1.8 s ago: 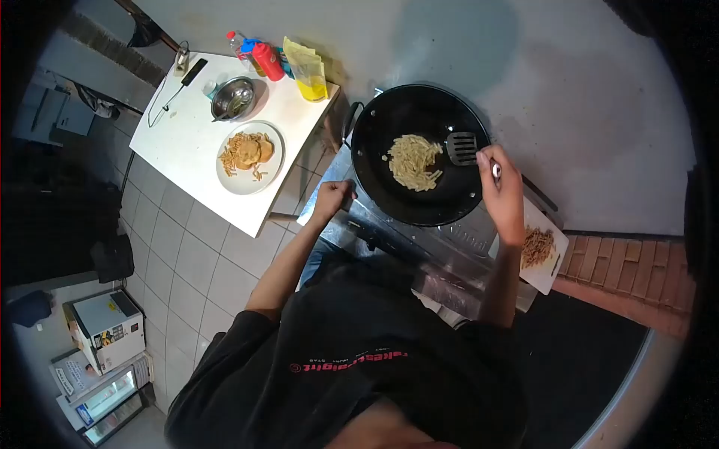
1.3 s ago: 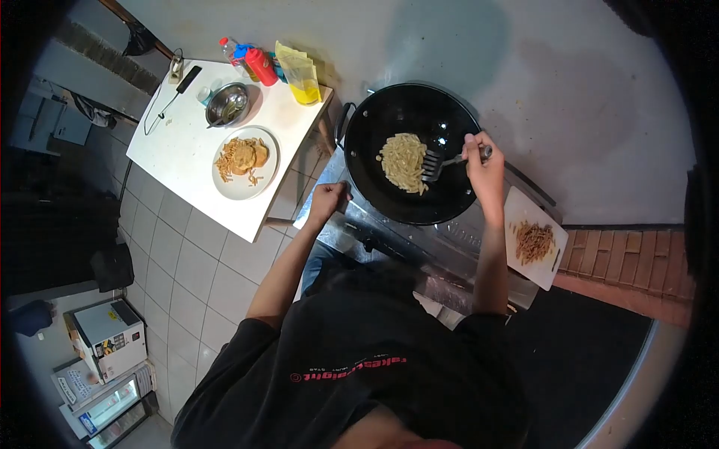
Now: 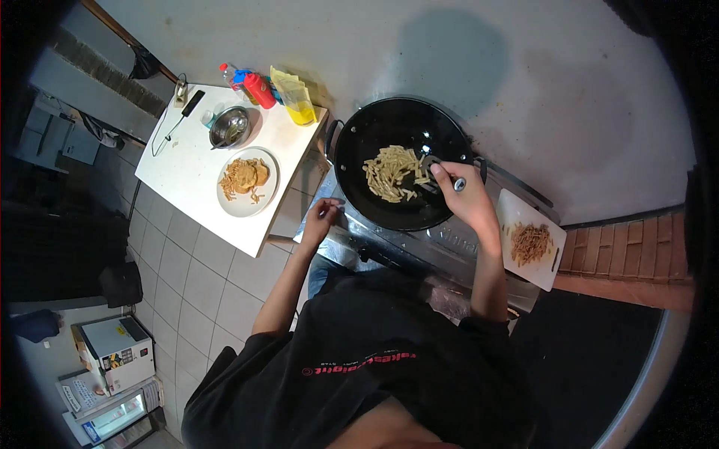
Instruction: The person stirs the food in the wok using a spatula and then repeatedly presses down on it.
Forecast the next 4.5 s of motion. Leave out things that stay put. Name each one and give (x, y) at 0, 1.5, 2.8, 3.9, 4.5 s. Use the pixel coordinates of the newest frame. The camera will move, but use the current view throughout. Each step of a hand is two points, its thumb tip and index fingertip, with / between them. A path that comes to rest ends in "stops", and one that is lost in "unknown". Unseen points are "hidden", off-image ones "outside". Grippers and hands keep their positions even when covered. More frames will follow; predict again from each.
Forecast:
slotted metal spatula: (433, 173) (430, 178) (390, 173) (395, 177) (399, 166)
left hand: (336, 207)/(338, 202) (340, 212)/(338, 217) (347, 204)/(346, 218) stops
right hand: (434, 164)/(444, 180) (425, 200)/(431, 205) (381, 223)/(389, 222) (378, 219)/(381, 215) (396, 191)/(403, 191)

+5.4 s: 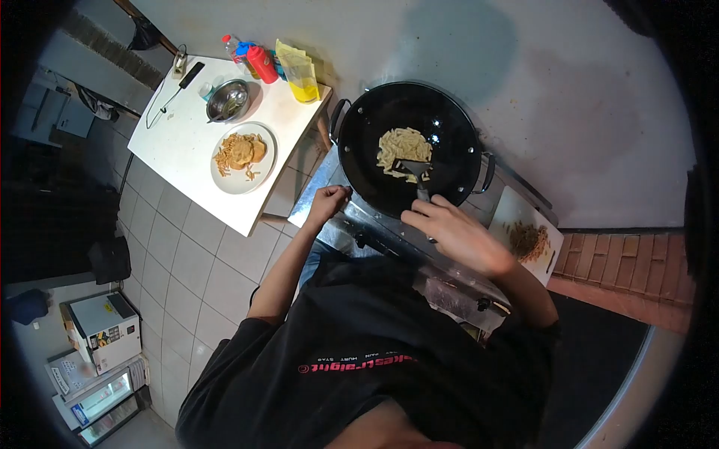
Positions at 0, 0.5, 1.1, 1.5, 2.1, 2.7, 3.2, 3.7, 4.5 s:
slotted metal spatula: (419, 180) (430, 183) (457, 155) (434, 148) (417, 131) (406, 111) (410, 115) (433, 113) (401, 124)
right hand: (439, 236)/(408, 218) (441, 238)/(420, 224) (464, 122)/(465, 120) (447, 130)/(449, 128) (436, 128)/(433, 128) (420, 115)/(413, 100) (432, 90)/(441, 90) (456, 95)/(457, 93) (425, 112)/(423, 109)

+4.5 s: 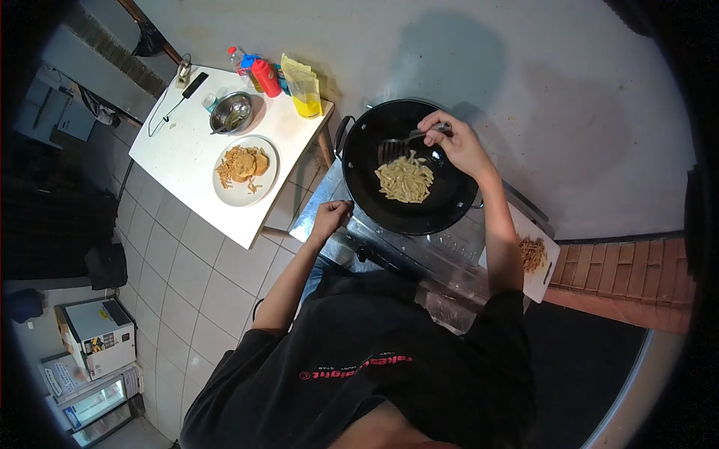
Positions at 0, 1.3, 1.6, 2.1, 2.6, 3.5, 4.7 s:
slotted metal spatula: (404, 143) (415, 179) (407, 202) (427, 177) (439, 186) (412, 166) (394, 212)
right hand: (428, 131)/(426, 128) (420, 219)/(422, 207) (415, 256)/(410, 246) (438, 208)/(437, 198) (455, 192)/(457, 185) (427, 170)/(427, 167) (378, 253)/(383, 243)

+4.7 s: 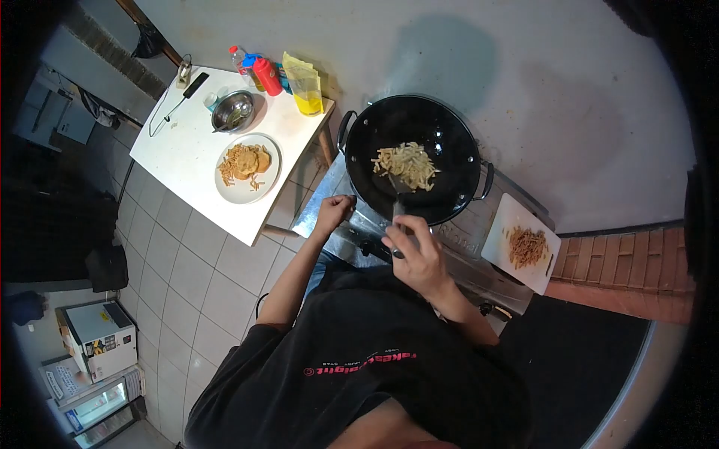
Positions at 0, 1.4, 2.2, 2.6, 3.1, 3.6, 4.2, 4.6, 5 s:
slotted metal spatula: (399, 200) (412, 119) (453, 161) (442, 175) (456, 160) (462, 153) (458, 153) (447, 157) (396, 141)
right hand: (384, 241)/(389, 230) (429, 120)/(427, 119) (448, 129)/(462, 123) (433, 128)/(448, 120) (446, 116)/(460, 113) (458, 118)/(470, 113) (453, 122)/(464, 115) (447, 125)/(460, 118) (394, 122)/(406, 113)

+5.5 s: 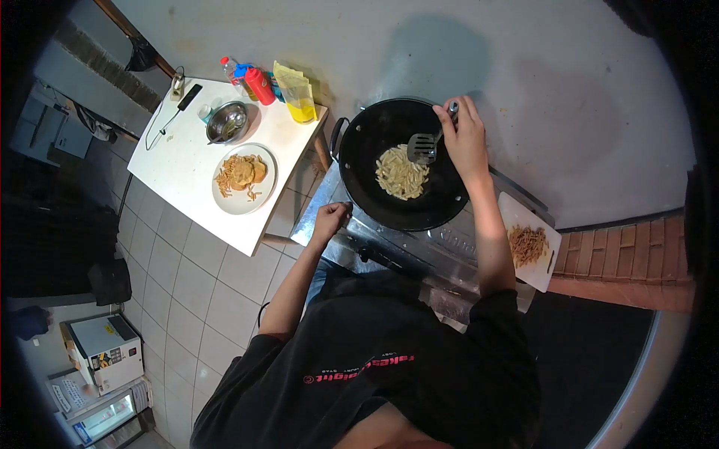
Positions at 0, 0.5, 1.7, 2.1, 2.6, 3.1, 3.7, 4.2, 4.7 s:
slotted metal spatula: (429, 143) (419, 149) (420, 161) (425, 158) (415, 163) (410, 170) (417, 176) (425, 178) (418, 180)
right hand: (437, 109)/(448, 110) (436, 108)/(444, 114) (461, 145)/(460, 153) (457, 144)/(460, 150) (448, 152)/(452, 160) (437, 162)/(437, 171) (439, 173)/(437, 182) (448, 171)/(447, 183) (439, 178)/(439, 189)

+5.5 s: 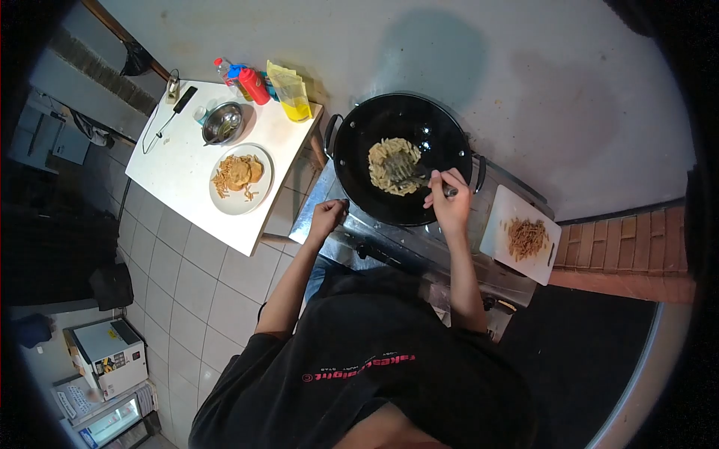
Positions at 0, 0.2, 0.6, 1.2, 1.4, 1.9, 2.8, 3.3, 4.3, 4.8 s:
slotted metal spatula: (413, 173) (420, 175) (420, 181) (427, 178) (424, 171) (421, 181) (420, 174) (426, 172) (423, 184) (429, 175)
right hand: (435, 172)/(432, 181) (442, 171)/(441, 185) (441, 173)/(441, 186) (444, 175)/(449, 182) (444, 173)/(447, 180) (445, 180)/(444, 194) (447, 171)/(443, 186) (450, 174)/(451, 186) (448, 182)/(447, 194) (452, 177)/(455, 188)

